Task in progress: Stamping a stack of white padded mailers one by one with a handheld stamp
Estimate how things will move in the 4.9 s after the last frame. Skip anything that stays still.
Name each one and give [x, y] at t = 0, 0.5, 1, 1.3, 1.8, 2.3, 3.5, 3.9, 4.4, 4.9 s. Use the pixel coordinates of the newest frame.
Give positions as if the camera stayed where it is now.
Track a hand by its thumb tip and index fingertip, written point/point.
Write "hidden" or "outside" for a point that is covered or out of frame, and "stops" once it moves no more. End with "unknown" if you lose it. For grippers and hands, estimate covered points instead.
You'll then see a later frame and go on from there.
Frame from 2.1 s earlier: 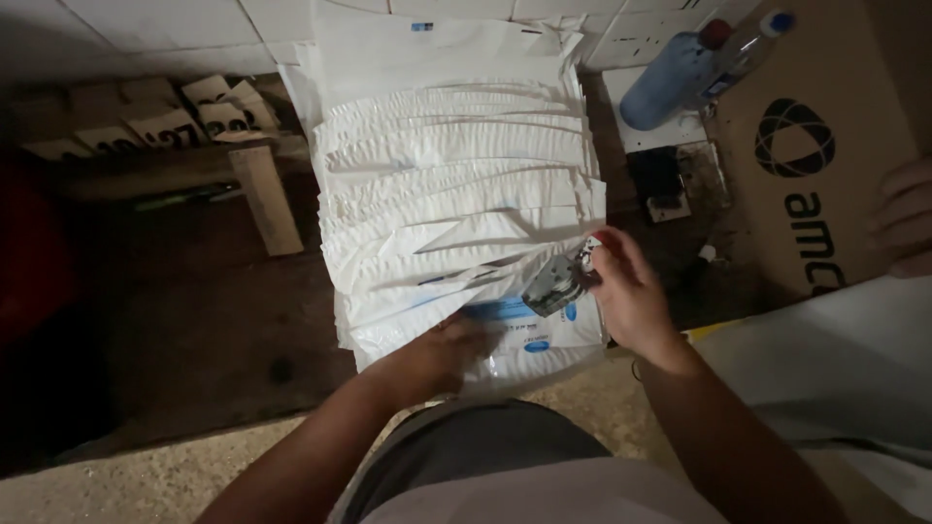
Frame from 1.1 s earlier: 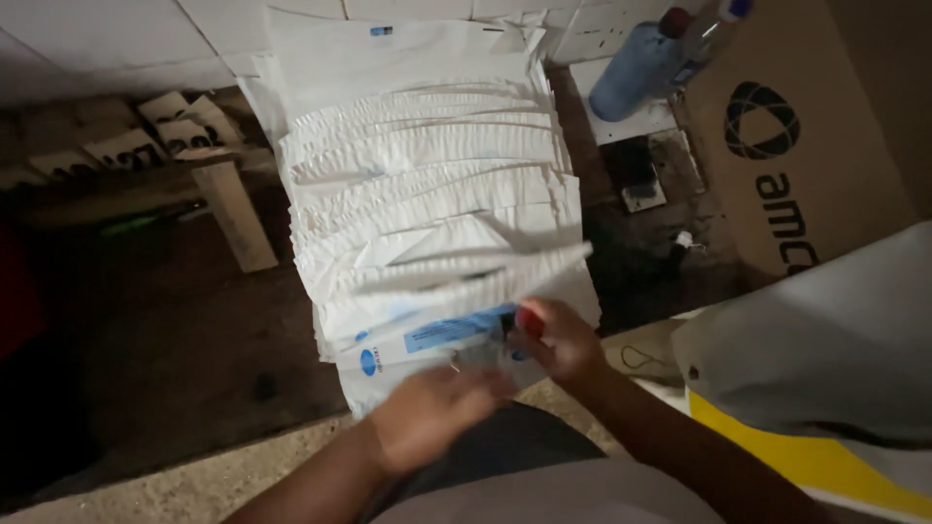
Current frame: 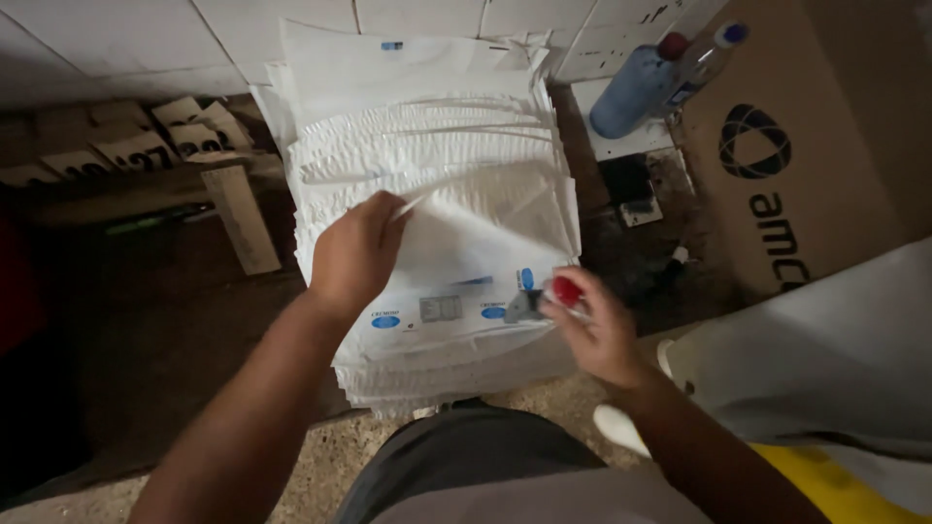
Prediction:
metal hand stamp with red knob: [539, 301] [488, 267] [615, 210] [681, 180] [651, 176] [673, 166] [594, 287] [682, 217] [530, 305] [495, 297]
left hand: [404, 217]/[404, 212] [430, 298]/[420, 288] [461, 344]/[456, 308] [464, 347]/[455, 310] [465, 347]/[456, 311] [463, 344]/[463, 318] [460, 348]/[461, 335] [451, 345]/[457, 326] [446, 271]/[446, 263] [441, 256]/[437, 253]
right hand: [543, 310]/[556, 272] [486, 278]/[492, 251] [642, 196]/[670, 153] [694, 178]/[708, 155] [657, 174]/[666, 154] [706, 142]/[711, 116] [582, 266]/[561, 216] [726, 176]/[719, 164] [526, 317]/[544, 273] [486, 306]/[493, 273]

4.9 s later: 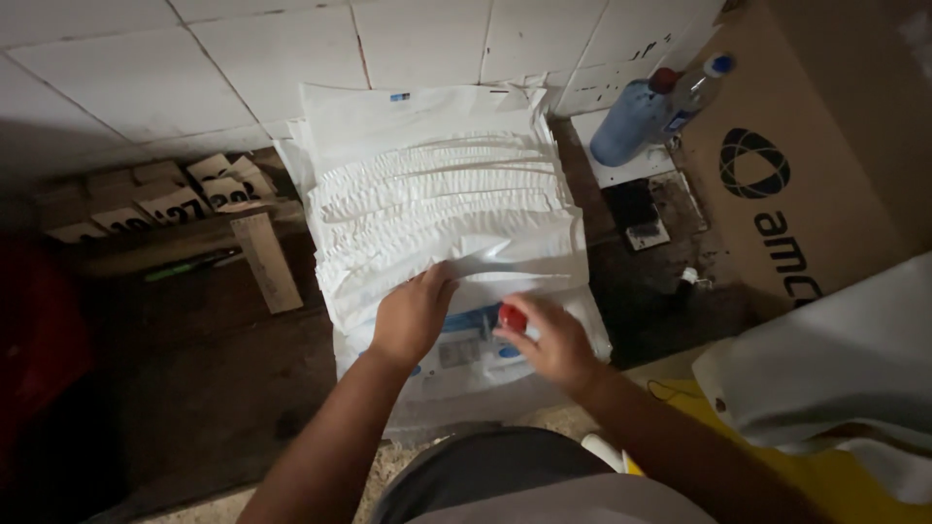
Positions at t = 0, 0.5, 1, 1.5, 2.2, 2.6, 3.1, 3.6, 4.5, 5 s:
metal hand stamp with red knob: [507, 322] [518, 286] [540, 276] [524, 335] [603, 295] [543, 346] [581, 295] [557, 358] [682, 190] [653, 202]
stack of white padded mailers: [447, 262] [446, 257] [445, 248] stops
left hand: [453, 285]/[450, 282] [473, 354]/[483, 353] [467, 365]/[469, 361] [455, 310]/[453, 300] [477, 369]/[482, 361] [465, 302]/[461, 297] [475, 406]/[481, 376] [458, 311]/[456, 306] [477, 406]/[497, 383] [482, 372]/[481, 362]
right hand: [498, 332]/[504, 299] [548, 258]/[542, 249] [569, 246]/[565, 241] [515, 352]/[526, 316] [623, 279]/[637, 250] [530, 362]/[546, 327] [596, 288]/[609, 259] [556, 380]/[574, 340] [690, 190]/[714, 162] [657, 201]/[670, 177]

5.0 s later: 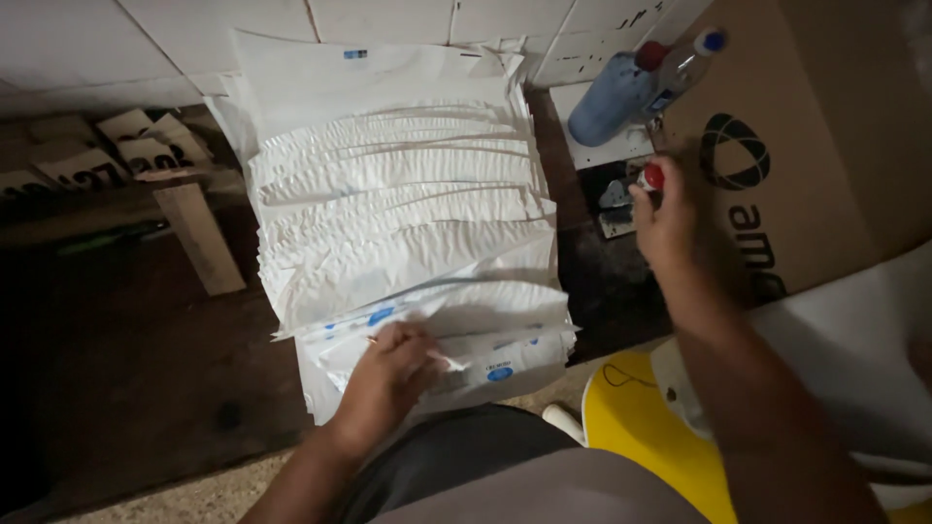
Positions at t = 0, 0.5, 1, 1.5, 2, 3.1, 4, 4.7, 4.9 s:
metal hand stamp with red knob: [632, 188] [650, 192] [495, 355] [549, 315] [575, 330] [506, 300] [493, 328] [666, 191] [651, 185]
left hand: [442, 366]/[442, 355] [454, 333]/[436, 279] [454, 372]/[462, 346] [442, 389]/[448, 364] [426, 383]/[436, 367] [454, 392]/[463, 354] [414, 315]/[403, 295] [453, 378]/[453, 364] [422, 378]/[439, 359]
right hand: [636, 187]/[652, 162] [667, 186]/[701, 165] [489, 374]/[500, 339] [561, 321]/[586, 286] [595, 330]/[619, 299] [508, 301]/[522, 267] [479, 335]/[494, 304] [665, 193]/[703, 167] [655, 183]/[680, 154]

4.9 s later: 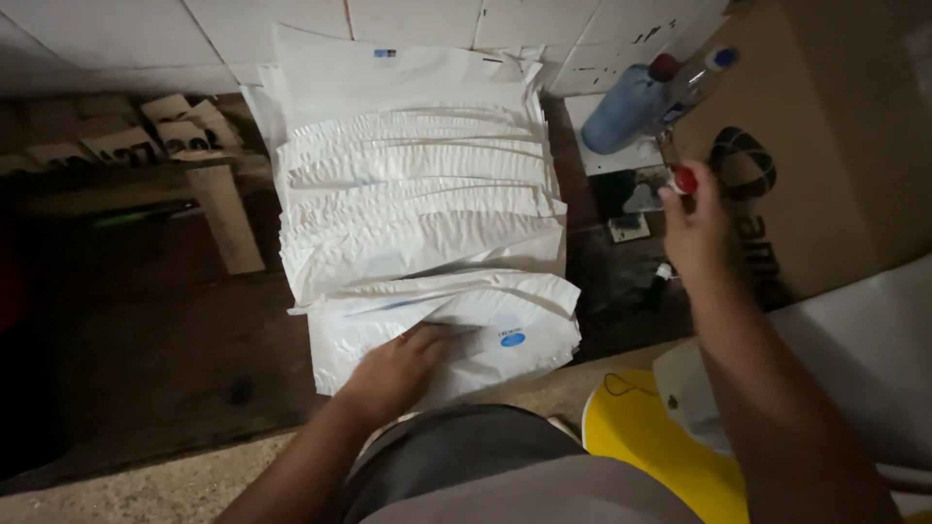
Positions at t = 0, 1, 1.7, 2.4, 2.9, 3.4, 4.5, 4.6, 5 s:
metal hand stamp with red knob: [660, 191] [629, 251] [515, 294] [524, 289] [584, 293] [557, 311] [556, 233] [574, 245] [559, 304]
left hand: [429, 365]/[446, 348] [405, 312]/[403, 300] [403, 282]/[400, 274] [422, 382]/[431, 345] [432, 332]/[435, 326] [424, 260]/[421, 256] [440, 327]/[448, 310] [432, 332]/[441, 305] [434, 302]/[433, 292]
right hand: [663, 189]/[688, 162] [659, 241]/[682, 211] [519, 296]/[532, 265] [556, 260]/[543, 248] [608, 272]/[628, 219] [555, 321]/[579, 278] [562, 233]/[588, 200] [581, 251]/[607, 216] [571, 309]/[591, 272]

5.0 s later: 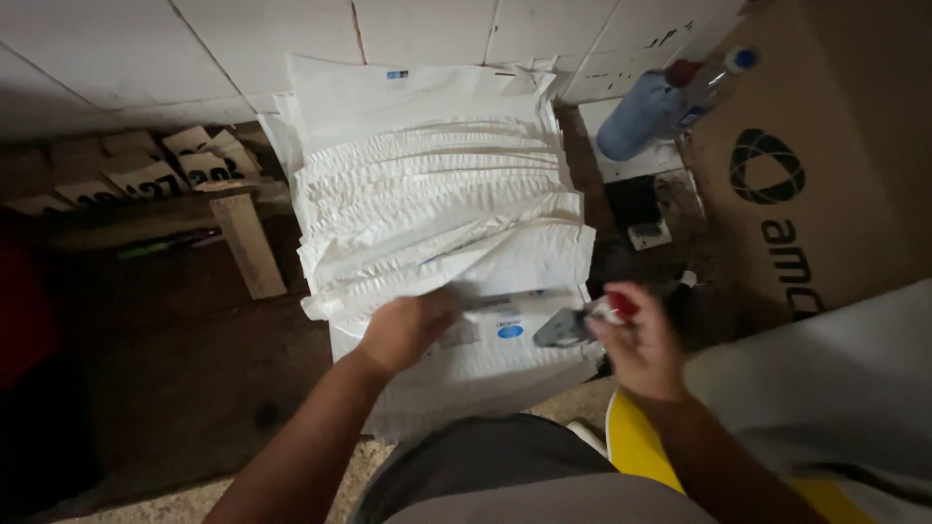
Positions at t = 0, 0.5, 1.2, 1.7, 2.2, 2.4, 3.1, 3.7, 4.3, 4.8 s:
metal hand stamp with red knob: [581, 320] [504, 310] [698, 200] [666, 189] [601, 276] [520, 321] [523, 272] [553, 272] [506, 338] [550, 289]
left hand: [453, 321]/[452, 310] [478, 323]/[477, 318] [501, 315]/[500, 304] [501, 267]/[496, 263] [443, 258]/[438, 261] [445, 264]/[434, 272] [485, 375]/[498, 352] [453, 342]/[455, 332] [464, 333]/[472, 324] [446, 381]/[455, 369]
right hand: [594, 325]/[613, 287] [500, 322]/[507, 289] [707, 198]/[736, 169] [665, 191]/[686, 164] [614, 267]/[625, 236] [508, 337]/[519, 297] [555, 246]/[546, 233] [589, 239]/[582, 233] [497, 352]/[504, 316] [577, 271]/[585, 252]

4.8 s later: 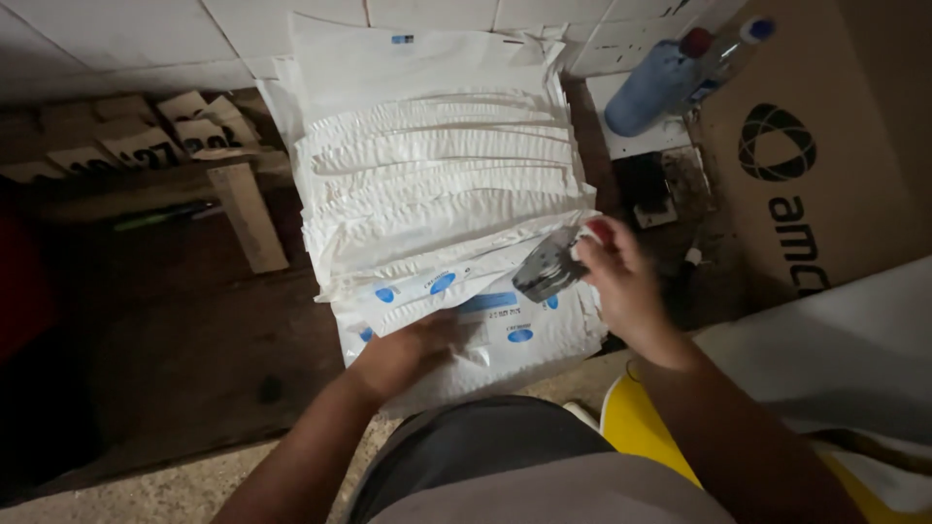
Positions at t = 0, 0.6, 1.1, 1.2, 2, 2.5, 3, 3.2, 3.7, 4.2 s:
metal hand stamp with red knob: [558, 262] [531, 293] [514, 244] [538, 229] [675, 180] [672, 165] [521, 271] [525, 266] [558, 229] [521, 283]
left hand: [451, 353]/[460, 341] [448, 239]/[443, 234] [510, 337]/[518, 330] [476, 338]/[490, 299] [489, 295]/[523, 278] [450, 255]/[445, 242] [451, 234]/[444, 238] [492, 306]/[484, 290] [478, 315]/[473, 290] [449, 270]/[435, 229]
right hand: [585, 244]/[593, 225] [524, 308]/[538, 269] [503, 243]/[514, 209] [540, 226]/[553, 191] [676, 181]/[688, 158] [697, 148]/[715, 124] [513, 283]/[522, 251] [519, 275]/[527, 239] [581, 198]/[589, 183] [515, 295]/[524, 262]

